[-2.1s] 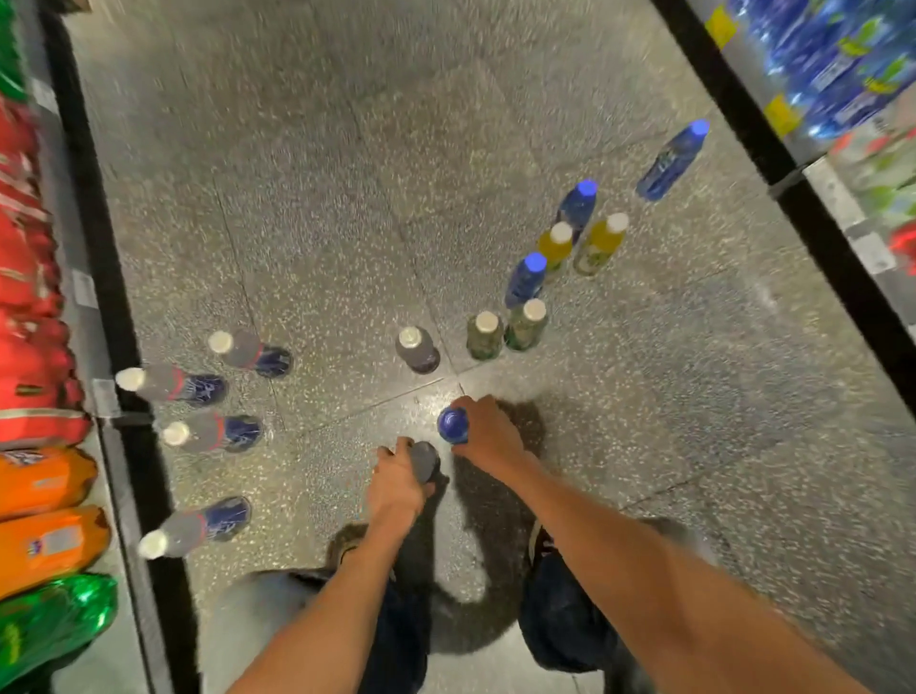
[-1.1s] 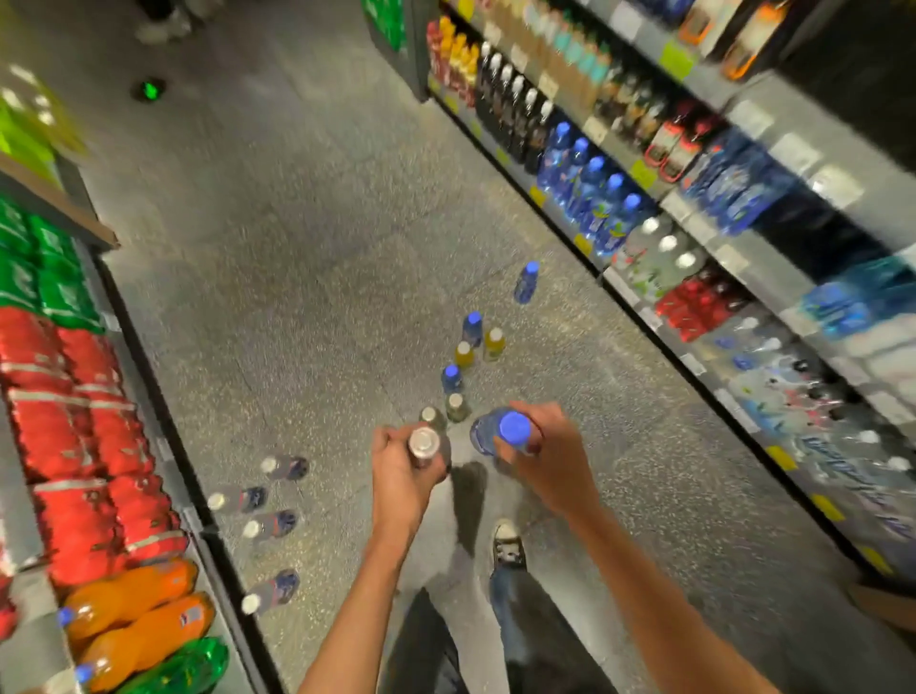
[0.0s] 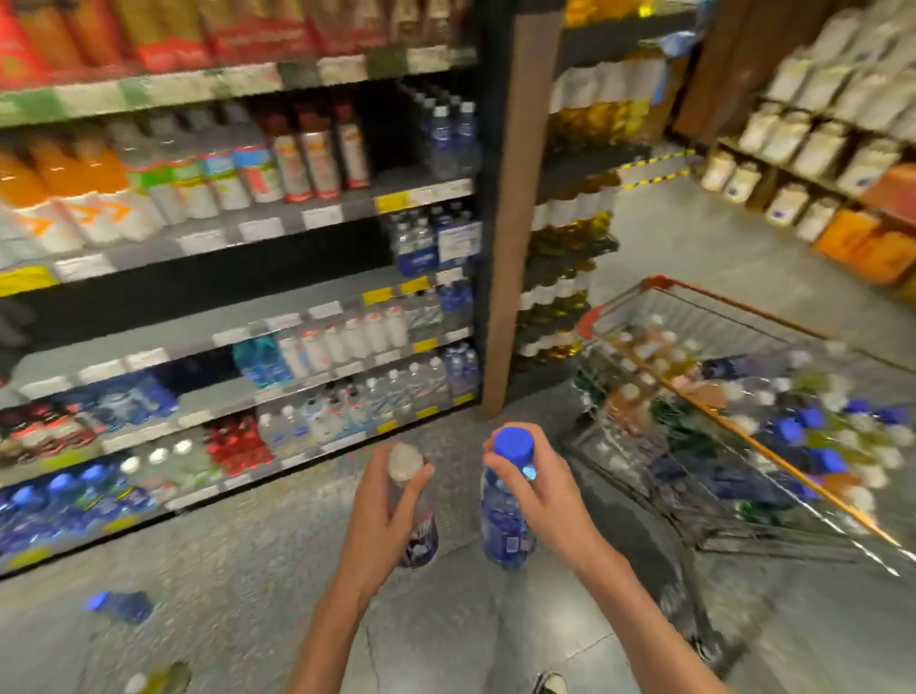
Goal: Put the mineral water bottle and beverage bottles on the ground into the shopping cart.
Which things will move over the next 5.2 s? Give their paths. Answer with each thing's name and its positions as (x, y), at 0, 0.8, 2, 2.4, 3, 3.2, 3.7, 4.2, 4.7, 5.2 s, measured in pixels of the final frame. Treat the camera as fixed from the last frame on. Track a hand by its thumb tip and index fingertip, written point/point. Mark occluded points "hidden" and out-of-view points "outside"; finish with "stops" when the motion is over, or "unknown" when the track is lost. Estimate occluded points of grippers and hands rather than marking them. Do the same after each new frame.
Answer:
grey drink bottle with white cap and navy label: (412, 508) (668, 325) (722, 372) stops
blue drink bottle with blue cap: (507, 501) (730, 349) (741, 351) stops
left hand: (428, 469)/(422, 456) (710, 295)/(695, 285) (765, 374)/(758, 354) (764, 372)/(764, 352) (657, 340)/(654, 341) (604, 363)/(606, 366) (430, 580)/(432, 587) outside outside outside
right hand: (488, 457)/(495, 444) (747, 292)/(757, 288) (765, 331)/(784, 327) (781, 335)/(788, 327) (692, 322)/(693, 315) (632, 346)/(629, 338) (460, 489)/(453, 480) (218, 676)/(208, 671) outside outside

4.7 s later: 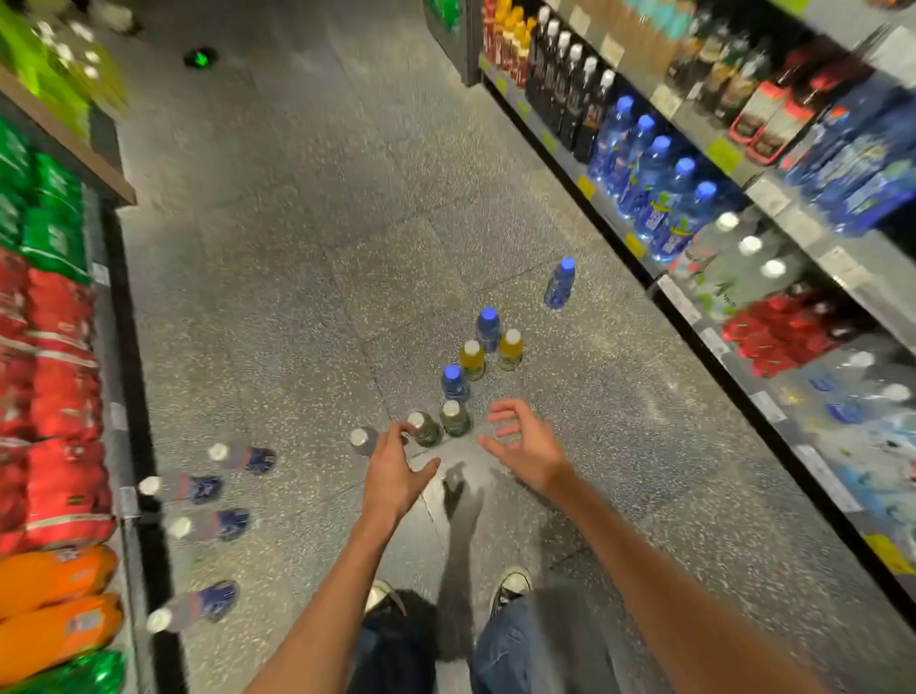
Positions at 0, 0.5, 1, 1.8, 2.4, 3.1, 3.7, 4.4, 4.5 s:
green-label bottle with white cap: (424, 428) (420, 428) (422, 425) (691, 285) hidden hidden hidden hidden hidden
green-label bottle with white cap: (455, 418) (454, 416) (463, 418) outside hidden hidden hidden hidden hidden
left hand: (441, 464)/(416, 438) (438, 441)/(414, 419) (439, 435)/(424, 416) (751, 394)/(727, 267) unknown
right hand: (478, 442)/(489, 414) (445, 436)/(452, 400) (455, 428)/(459, 403) outside unknown

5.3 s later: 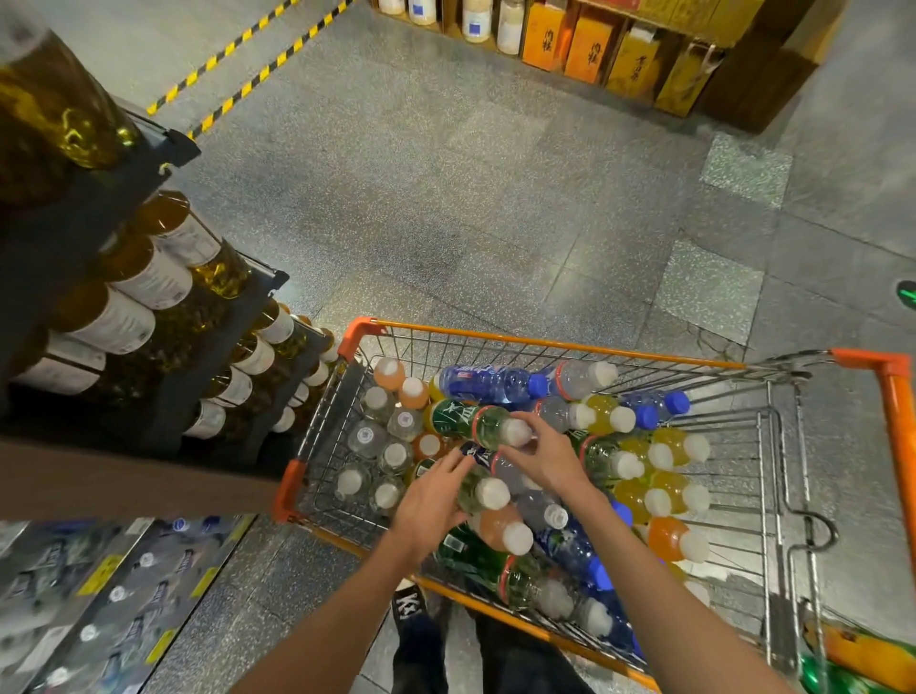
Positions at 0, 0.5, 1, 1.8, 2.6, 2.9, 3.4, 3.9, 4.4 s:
left hand: (466, 511)/(474, 453) (471, 520)/(475, 464) (471, 521)/(465, 459) outside unknown
right hand: (498, 450)/(509, 420) (502, 447)/(512, 421) (511, 445)/(519, 416) outside unknown

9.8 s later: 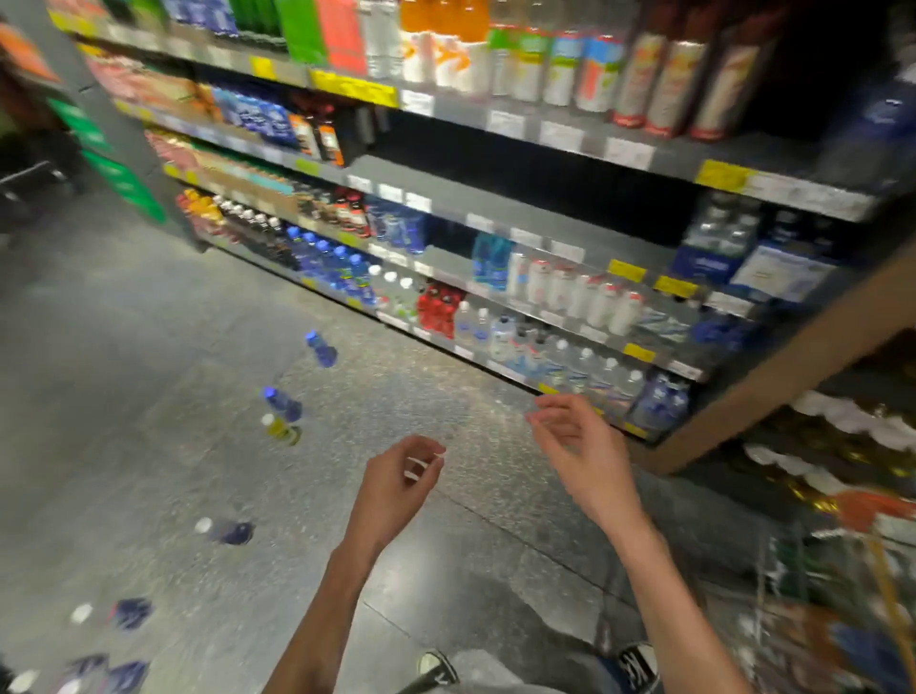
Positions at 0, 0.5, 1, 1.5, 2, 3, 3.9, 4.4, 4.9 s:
yellow drink bottle with white cap: (281, 428) (281, 428) (281, 428) (274, 425) (269, 417) (256, 241) (650, 399) outside outside
blue drink bottle with blue cap: (282, 403) (282, 403) (282, 403) (282, 403) (286, 391) (318, 254) (778, 510) outside outside
left hand: (441, 461)/(446, 457) (253, 394)/(256, 391) (220, 364)/(211, 359) (283, 416)/(260, 418) (276, 413)/(263, 408) (257, 258)/(262, 228) (651, 438)/(687, 395) outside outside
right hand: (534, 425)/(537, 409) (301, 347)/(302, 336) (242, 314)/(242, 312) (273, 396)/(279, 382) (280, 397)/(280, 384) (279, 256)/(312, 227) (741, 508)/(861, 496) outside outside

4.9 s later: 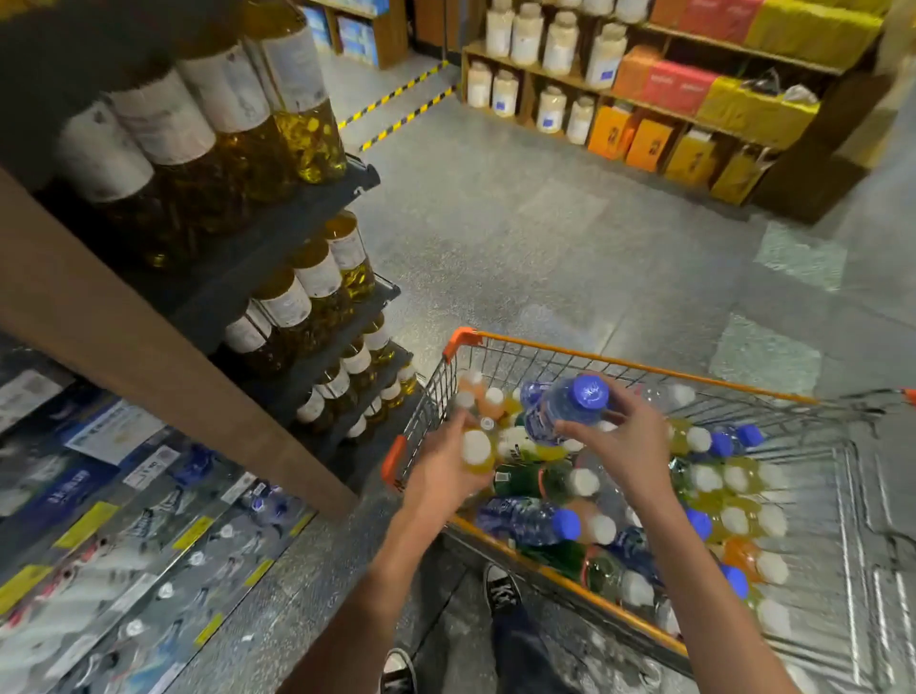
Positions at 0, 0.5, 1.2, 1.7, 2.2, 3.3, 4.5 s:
yellow drink bottle with white cap: (478, 452) (544, 437) (543, 442) (522, 465) (528, 461) (496, 501) hidden
blue drink bottle with blue cap: (565, 406) (536, 392) (532, 395) (533, 396) (531, 400) (531, 400) hidden
left hand: (494, 476)/(475, 419) (542, 473)/(535, 430) (522, 469)/(545, 435) (493, 499)/(518, 458) (501, 497)/(517, 459) (331, 642)/(329, 630) unknown
right hand: (556, 429)/(580, 381) (537, 408)/(549, 382) (553, 409)/(554, 395) (558, 409)/(561, 393) (530, 465)/(524, 450) (390, 541)/(382, 539) unknown

